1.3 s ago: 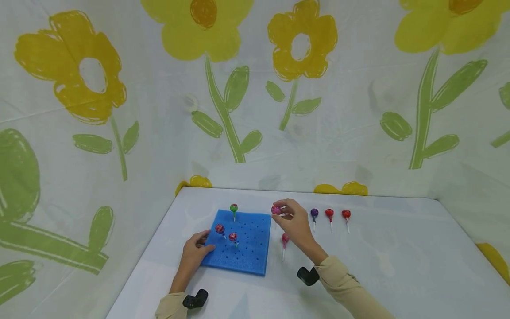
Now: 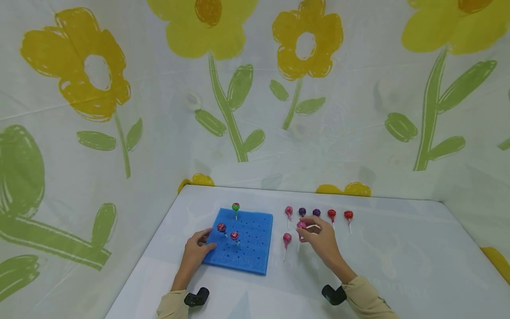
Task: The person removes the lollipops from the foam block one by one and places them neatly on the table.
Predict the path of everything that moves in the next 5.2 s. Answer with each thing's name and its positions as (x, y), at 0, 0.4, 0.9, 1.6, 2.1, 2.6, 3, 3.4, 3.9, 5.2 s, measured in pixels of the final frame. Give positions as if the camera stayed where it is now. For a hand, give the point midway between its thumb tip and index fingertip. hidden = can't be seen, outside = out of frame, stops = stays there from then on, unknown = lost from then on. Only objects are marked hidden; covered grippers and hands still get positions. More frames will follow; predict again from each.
pink lollipop: (301, 226) (303, 231) (304, 237) stops
right hand: (297, 225) (299, 231) (300, 237) (299, 240) (298, 241) (297, 241) (299, 239) (299, 235) (285, 222) (238, 207)

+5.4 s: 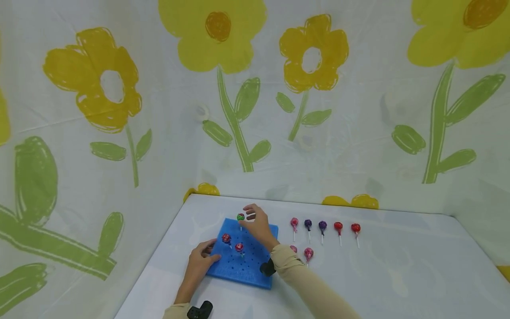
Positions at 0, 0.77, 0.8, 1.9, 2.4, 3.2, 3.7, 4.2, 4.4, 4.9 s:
green lollipop: (240, 217) (238, 220) (238, 219) (253, 209) (268, 209) (290, 214) (306, 219) (320, 227) (324, 230) (327, 244)
right hand: (239, 217) (235, 219) (236, 219) (251, 209) (265, 210) (287, 213) (303, 219) (318, 226) (321, 230) (324, 242)

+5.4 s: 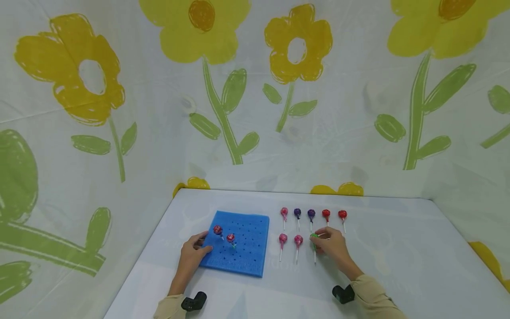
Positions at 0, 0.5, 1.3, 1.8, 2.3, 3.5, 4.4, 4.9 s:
right hand: (312, 237) (311, 240) (310, 234) (296, 228) (275, 227) (236, 238) (225, 241) (225, 235)

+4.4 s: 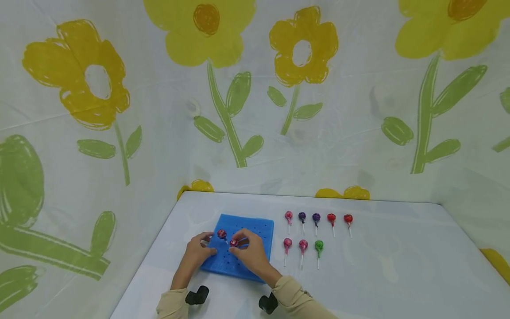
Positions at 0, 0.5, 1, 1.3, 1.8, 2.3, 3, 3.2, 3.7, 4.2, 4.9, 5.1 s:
red-purple lollipop with green stick: (233, 243) (233, 236) (244, 228) (252, 225) (266, 224) (280, 222) (297, 223) (304, 224) (319, 227) (329, 230) (337, 235) (339, 236)
right hand: (229, 245) (229, 239) (239, 230) (248, 227) (262, 226) (277, 223) (294, 224) (301, 225) (317, 228) (328, 230) (335, 233) (335, 236)

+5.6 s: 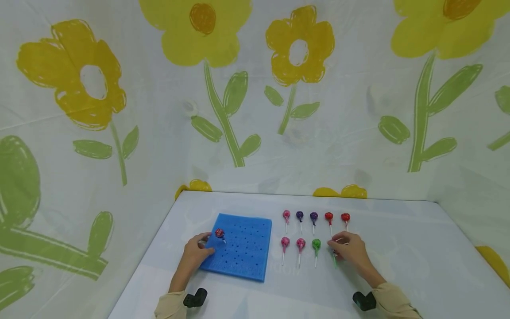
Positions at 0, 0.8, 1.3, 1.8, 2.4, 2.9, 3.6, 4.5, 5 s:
right hand: (330, 243) (330, 245) (328, 239) (302, 232) (271, 229) (255, 228) (226, 232) (215, 235) (216, 231)

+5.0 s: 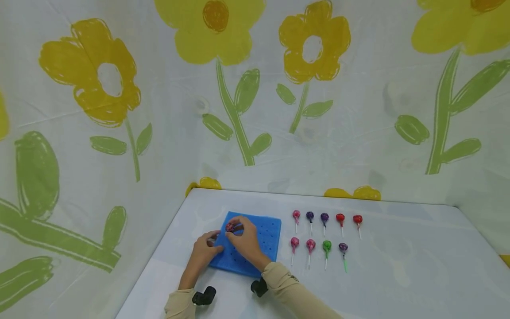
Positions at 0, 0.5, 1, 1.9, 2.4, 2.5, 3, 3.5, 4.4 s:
red-purple lollipop with white stick: (229, 228) (234, 224) (244, 220) (276, 216) (304, 219) (310, 219) (331, 225) (348, 231) (364, 246)
right hand: (225, 229) (230, 224) (239, 221) (272, 217) (301, 220) (307, 221) (328, 226) (345, 232) (363, 247)

